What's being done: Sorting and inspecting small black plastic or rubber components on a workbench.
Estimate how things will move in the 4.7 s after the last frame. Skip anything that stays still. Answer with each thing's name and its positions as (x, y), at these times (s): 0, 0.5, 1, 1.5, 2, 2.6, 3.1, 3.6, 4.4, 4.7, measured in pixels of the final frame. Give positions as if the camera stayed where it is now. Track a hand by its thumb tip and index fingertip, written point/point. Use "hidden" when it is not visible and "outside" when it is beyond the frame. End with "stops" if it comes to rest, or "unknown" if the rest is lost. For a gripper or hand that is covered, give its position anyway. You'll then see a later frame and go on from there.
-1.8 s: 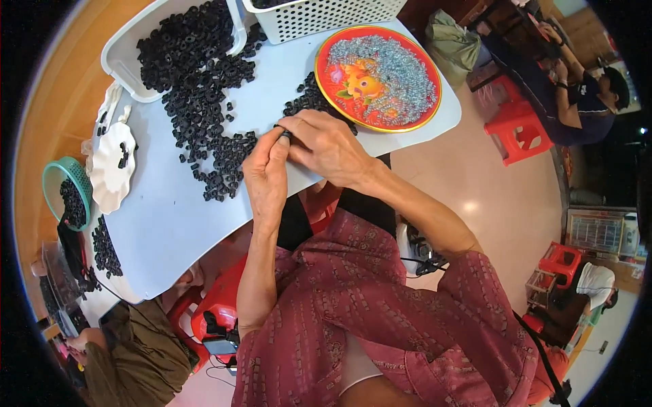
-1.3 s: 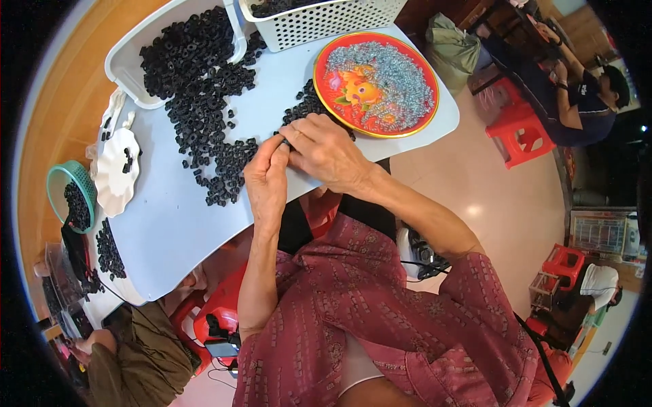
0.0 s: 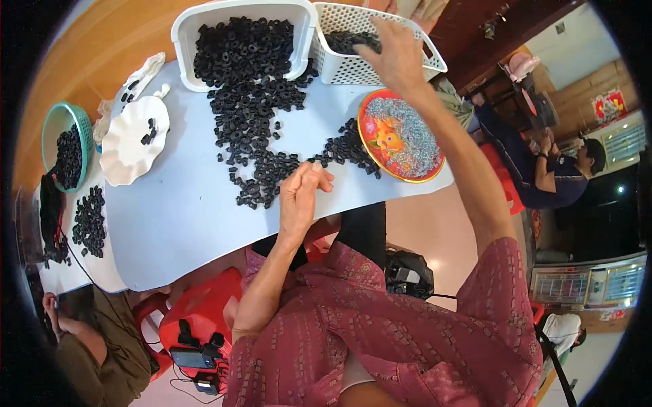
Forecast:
black plastic cord lock: hidden (269, 114) (313, 141) (314, 165) (318, 165) (322, 168) (320, 164) (320, 166) stops
left hand: (315, 167)/(325, 185) (324, 172)/(333, 183) (315, 171)/(318, 163) (313, 168)/(314, 161) (318, 171)/(317, 161) (322, 172)/(321, 162) (319, 170)/(320, 160) (317, 171)/(321, 161) (326, 176)/(324, 163) (324, 176)/(321, 165)
right hand: (358, 46)/(368, 27) (273, 120)/(269, 110) (319, 148)/(317, 141) (349, 174)/(348, 167) (369, 143)/(369, 139) (377, 130)/(375, 126) (363, 132)/(363, 126) (335, 160)/(333, 155) (333, 164)/(331, 160) (332, 164)/(330, 160)

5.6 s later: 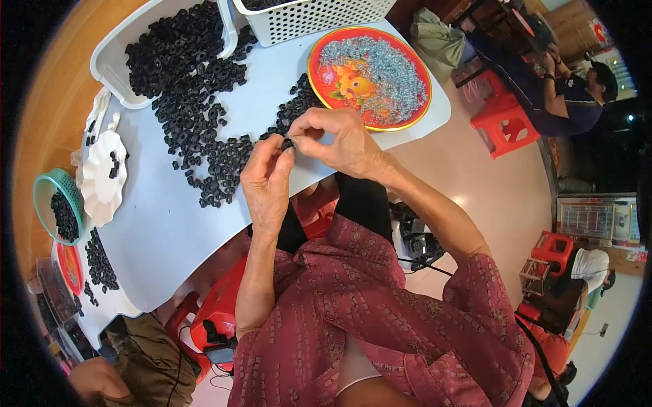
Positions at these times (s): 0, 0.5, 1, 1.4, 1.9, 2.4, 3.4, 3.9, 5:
small black plastic plunger: hidden hidden (275, 121) (280, 130) (284, 132) hidden hidden hidden hidden
left hand: (289, 153)/(284, 141) (291, 151)/(286, 140) (283, 144)/(281, 133) (284, 145)/(284, 130) (283, 145)/(284, 130) (287, 147)/(288, 134) (287, 142)/(290, 131) (283, 143)/(284, 132) (270, 142)/(283, 137)
right hand: (299, 140)/(298, 135) (286, 104)/(285, 101) (285, 122)/(278, 117) (292, 133)/(282, 126) (295, 134)/(285, 128) (299, 139)/(290, 134) (305, 141)/(293, 125) (292, 155)/(285, 128) (291, 140)/(296, 124)

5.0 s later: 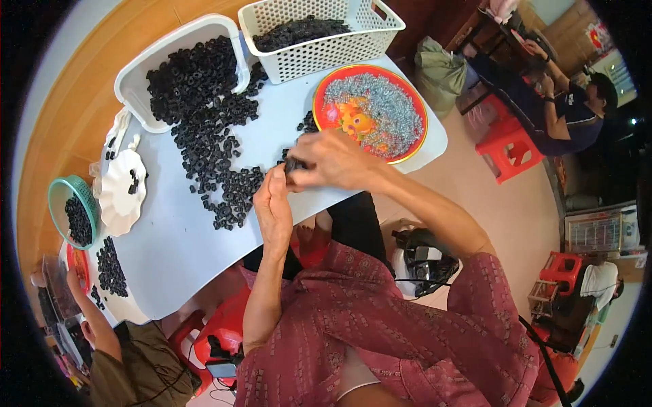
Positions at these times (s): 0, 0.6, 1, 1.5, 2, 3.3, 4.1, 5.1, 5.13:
bunch of black plastic parts: hidden hidden hidden hidden (205, 120) (210, 131) (223, 107) (240, 144) (240, 144)
left hand: (279, 172)/(291, 167) (291, 170)/(300, 167) (291, 182)/(299, 174) (292, 182)/(299, 179) (291, 179)/(298, 174) (217, 139)/(217, 129) (234, 120)/(235, 107) (301, 193)/(310, 195) (302, 192)/(310, 194)
right hand: (298, 170)/(302, 157) (294, 60)/(294, 47) (274, 51)/(272, 52) (307, 30)/(311, 30) (278, 65)/(272, 70) (302, 163)/(298, 167) (301, 170)/(296, 171) stops

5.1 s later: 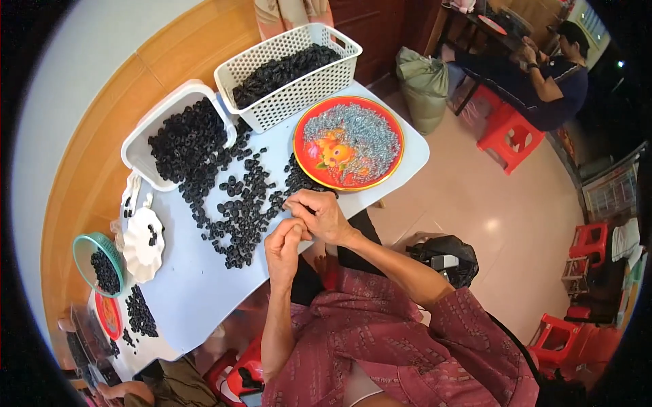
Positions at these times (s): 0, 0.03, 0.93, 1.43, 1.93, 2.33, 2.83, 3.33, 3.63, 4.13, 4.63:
black plastic cord lock: hidden hidden hidden (252, 173) (265, 208) (263, 211) (275, 212) stops
small metal spring: hidden hidden hidden hidden hidden hidden hidden hidden hidden (272, 183) (274, 201)
left hand: (296, 226)/(305, 227) (296, 225)/(305, 226) (269, 217)/(286, 221) (273, 215)/(282, 212) (265, 214)/(259, 202) (266, 216)/(264, 204) (275, 218)/(276, 206) stops
right hand: (290, 206)/(290, 205) (290, 205)/(291, 205) (268, 169)/(260, 164) (260, 172)/(251, 169) (269, 199)/(264, 203) (271, 206)/(267, 205) (313, 135)/(314, 133) (329, 159)/(331, 155) (325, 155)/(324, 152) (281, 185)/(275, 182) (278, 196)/(272, 193)

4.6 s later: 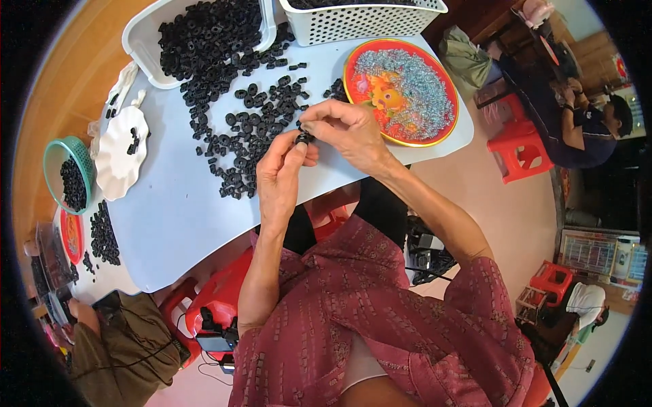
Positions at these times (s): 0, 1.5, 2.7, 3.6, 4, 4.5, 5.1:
small black plastic plunger: hidden (304, 106) (306, 132) hidden hidden hidden hidden
right hand: (311, 125)/(303, 120) (314, 110)/(308, 102) (317, 136)/(308, 129) (319, 144)/(312, 137) (320, 141)/(312, 131) (315, 152)/(310, 124) (309, 152)/(308, 123)

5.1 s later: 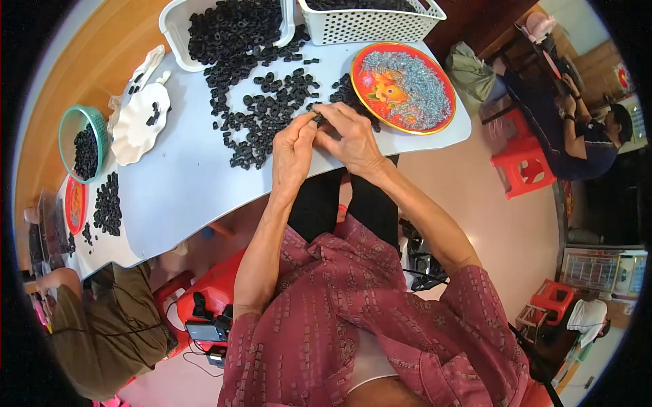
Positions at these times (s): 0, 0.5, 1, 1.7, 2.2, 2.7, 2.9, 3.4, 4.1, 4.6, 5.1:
black plastic cord lock: (318, 119) (320, 119) (335, 78) hidden hidden hidden hidden hidden hidden hidden hidden
black plastic cord lock: hidden hidden hidden (300, 75) (307, 104) (317, 128) (318, 130) (315, 126) (317, 126) (317, 125) (323, 127)
small metal spring: hidden hidden hidden hidden hidden hidden hidden (353, 89) (324, 117) (317, 118) hidden
left hand: (310, 125)/(316, 116) (313, 121)/(318, 115) (301, 122)/(317, 128) (311, 124)/(322, 125) (303, 126)/(296, 107) (318, 133)/(317, 122) (316, 135)/(316, 125) (314, 133)/(315, 120) (315, 132)/(317, 118) (316, 129)/(319, 118) (321, 133)/(323, 123)
right hand: (316, 135)/(318, 107) (317, 133)/(320, 107) (334, 89)/(337, 68) (308, 74)/(301, 69) (317, 110)/(309, 102) (368, 84)/(367, 83) (381, 95)/(377, 91) (361, 96)/(356, 91) (330, 117)/(322, 120) (324, 115)/(324, 121) (320, 62)/(320, 59)

